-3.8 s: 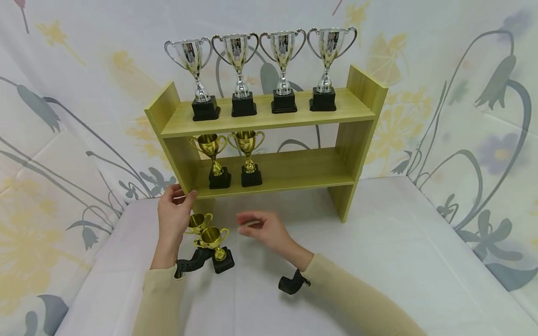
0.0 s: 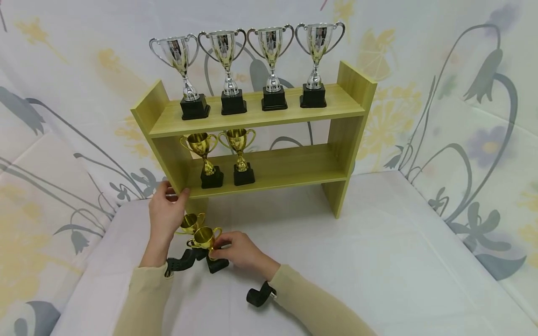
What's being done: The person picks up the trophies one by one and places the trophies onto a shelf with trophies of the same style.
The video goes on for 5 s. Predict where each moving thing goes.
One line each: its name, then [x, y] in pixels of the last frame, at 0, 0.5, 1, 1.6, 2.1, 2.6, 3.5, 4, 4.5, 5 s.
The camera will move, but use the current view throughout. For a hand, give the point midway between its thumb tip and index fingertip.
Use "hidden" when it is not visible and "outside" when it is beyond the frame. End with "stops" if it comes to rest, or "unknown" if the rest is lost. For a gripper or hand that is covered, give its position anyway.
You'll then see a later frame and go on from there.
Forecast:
small gold trophy with black base: [211, 249] [211, 249] [213, 247] [217, 244] [221, 241] [226, 238] [232, 233] [235, 229] [238, 224] [241, 220]
right hand: [213, 252] [213, 251] [215, 248] [218, 245] [224, 242] [228, 240] [233, 234] [236, 231] [240, 226] [242, 222]

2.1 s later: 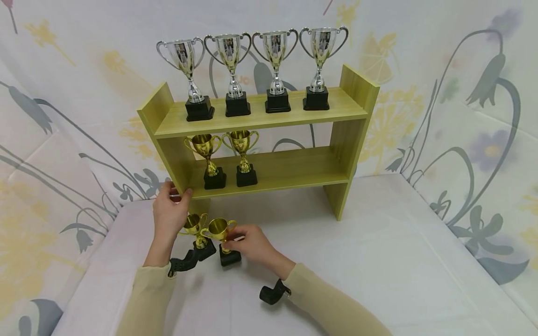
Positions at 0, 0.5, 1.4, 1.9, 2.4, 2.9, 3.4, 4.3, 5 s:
small gold trophy with black base: [224, 242] [228, 239] [235, 234] [237, 230] [241, 225] [244, 221] [246, 217] [255, 206] [265, 196]
right hand: [226, 242] [230, 241] [236, 235] [239, 232] [242, 227] [245, 223] [248, 220] [255, 208] [265, 198]

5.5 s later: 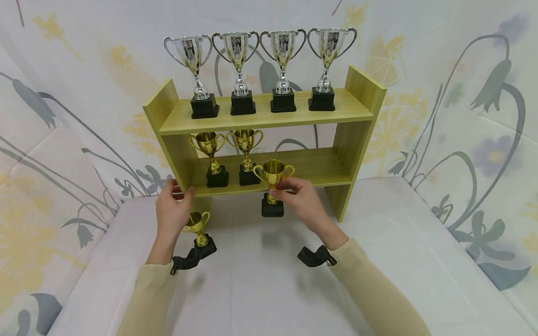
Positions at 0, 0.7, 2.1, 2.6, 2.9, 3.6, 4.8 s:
small gold trophy with black base: [273, 188] [279, 176] [284, 158] [284, 157] stops
right hand: [273, 191] [279, 179] [283, 160] [284, 156] stops

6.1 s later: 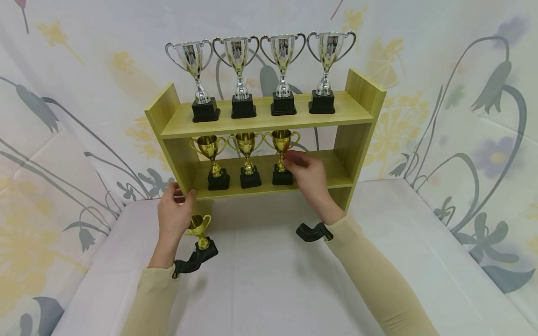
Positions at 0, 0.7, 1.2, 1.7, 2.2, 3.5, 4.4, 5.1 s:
right hand: [286, 158] [290, 166] [285, 180] [272, 202] [252, 224] [224, 236] [207, 237] [204, 237]

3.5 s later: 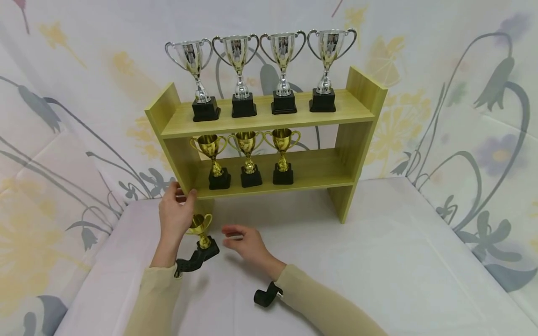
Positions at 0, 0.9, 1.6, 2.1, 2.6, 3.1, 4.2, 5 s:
right hand: [225, 235] [208, 236] [205, 236] [202, 239] [202, 239] [202, 239] [203, 239] [208, 233]

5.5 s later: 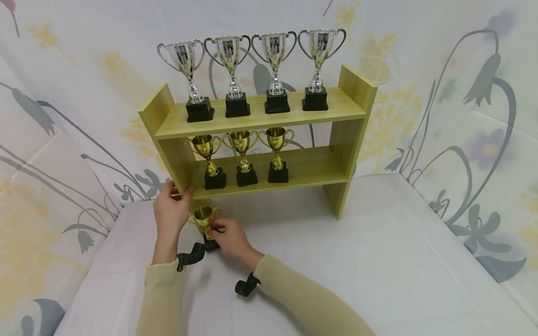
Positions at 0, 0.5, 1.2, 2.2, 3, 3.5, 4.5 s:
small gold trophy with black base: [208, 228] [213, 227] [217, 225] [229, 224] [237, 225] [244, 223] [263, 219]
right hand: [210, 229] [215, 228] [219, 226] [230, 226] [237, 225] [244, 225] [262, 221]

